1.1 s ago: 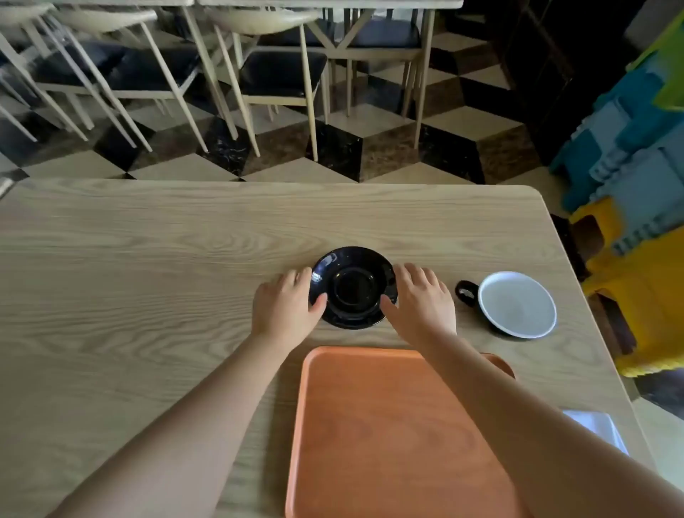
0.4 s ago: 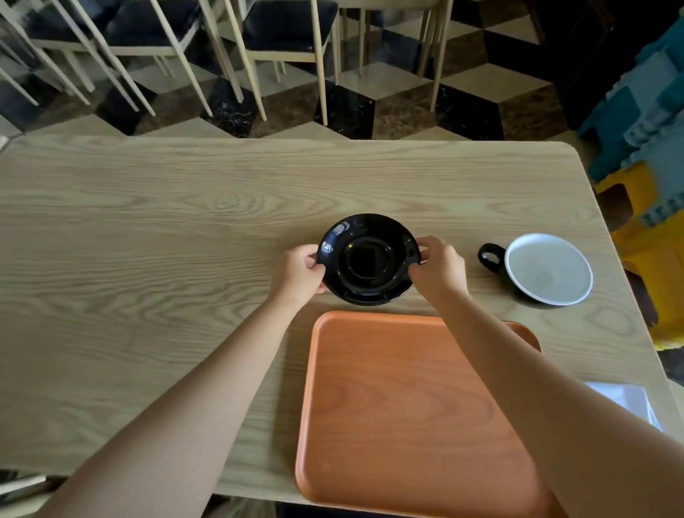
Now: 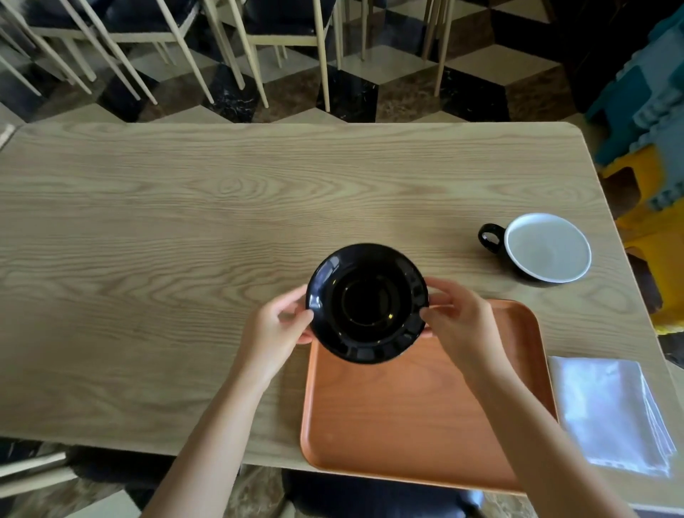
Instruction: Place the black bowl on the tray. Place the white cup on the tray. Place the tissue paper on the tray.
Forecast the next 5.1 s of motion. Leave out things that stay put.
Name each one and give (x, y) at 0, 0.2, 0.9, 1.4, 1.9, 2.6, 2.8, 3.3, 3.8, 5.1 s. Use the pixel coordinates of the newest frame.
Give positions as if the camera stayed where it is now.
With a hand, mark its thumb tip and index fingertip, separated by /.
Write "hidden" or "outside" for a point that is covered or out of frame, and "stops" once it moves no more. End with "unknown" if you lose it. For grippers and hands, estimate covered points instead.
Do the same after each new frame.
black shallow bowl: (367, 303) (367, 331) (367, 343) (374, 345) stops
white cup with black handle: (545, 249) (545, 249) (545, 249) (545, 249) (544, 248) (513, 306) (509, 331) (511, 323) stops
folded white tissue: (610, 413) (610, 413) (610, 413) (610, 413) (610, 413) (610, 413) (610, 413) (610, 413) (610, 413) (596, 434)
left hand: (307, 313)/(309, 281) (312, 340)/(315, 308) (310, 348)/(308, 320) (411, 277)/(404, 255) (504, 267)/(514, 225) (481, 337)/(465, 301) (479, 362)/(465, 328) (480, 353)/(467, 320) (497, 374)/(488, 327) (555, 454)/(533, 397)
right hand: (423, 312)/(415, 280) (424, 341)/(414, 307) (424, 351)/(413, 322) (530, 308)/(544, 271) (552, 289)/(572, 248) (531, 357)/(542, 299) (531, 375)/(535, 321) (536, 364)/(537, 310) (563, 381)/(565, 344) (644, 446)/(639, 424)

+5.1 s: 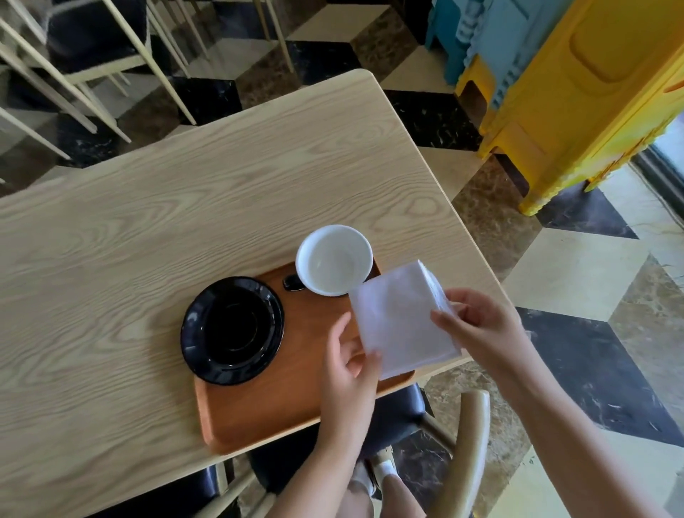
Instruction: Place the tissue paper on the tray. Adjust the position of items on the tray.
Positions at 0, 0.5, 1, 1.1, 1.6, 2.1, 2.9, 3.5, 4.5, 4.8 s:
black shallow bowl: (232, 330) (232, 330) (232, 330) (232, 330) (232, 330) (229, 352) (231, 359) stops
white cup with black handle: (333, 261) (333, 261) (333, 261) (333, 261) (333, 261) (333, 261) (333, 261) (337, 261) (319, 274) (319, 274)
folded white tissue: (404, 319) (360, 348) stops
left hand: (381, 348)/(357, 313) (342, 391)/(328, 346) (339, 394)/(351, 363) (340, 388)/(348, 360) (230, 401)/(226, 373) (231, 428)/(228, 393) (250, 347)/(239, 329) (305, 271)/(292, 261) (285, 325)/(279, 304) (358, 378)/(358, 344)
right hand: (431, 312)/(428, 297) (390, 350)/(389, 317) (385, 358)/(377, 331) (385, 360)/(378, 331) (292, 362)/(277, 341) (296, 378)/(281, 359) (315, 310)/(312, 296) (369, 254)/(358, 238) (372, 310)/(368, 281) (378, 360)/(374, 317)

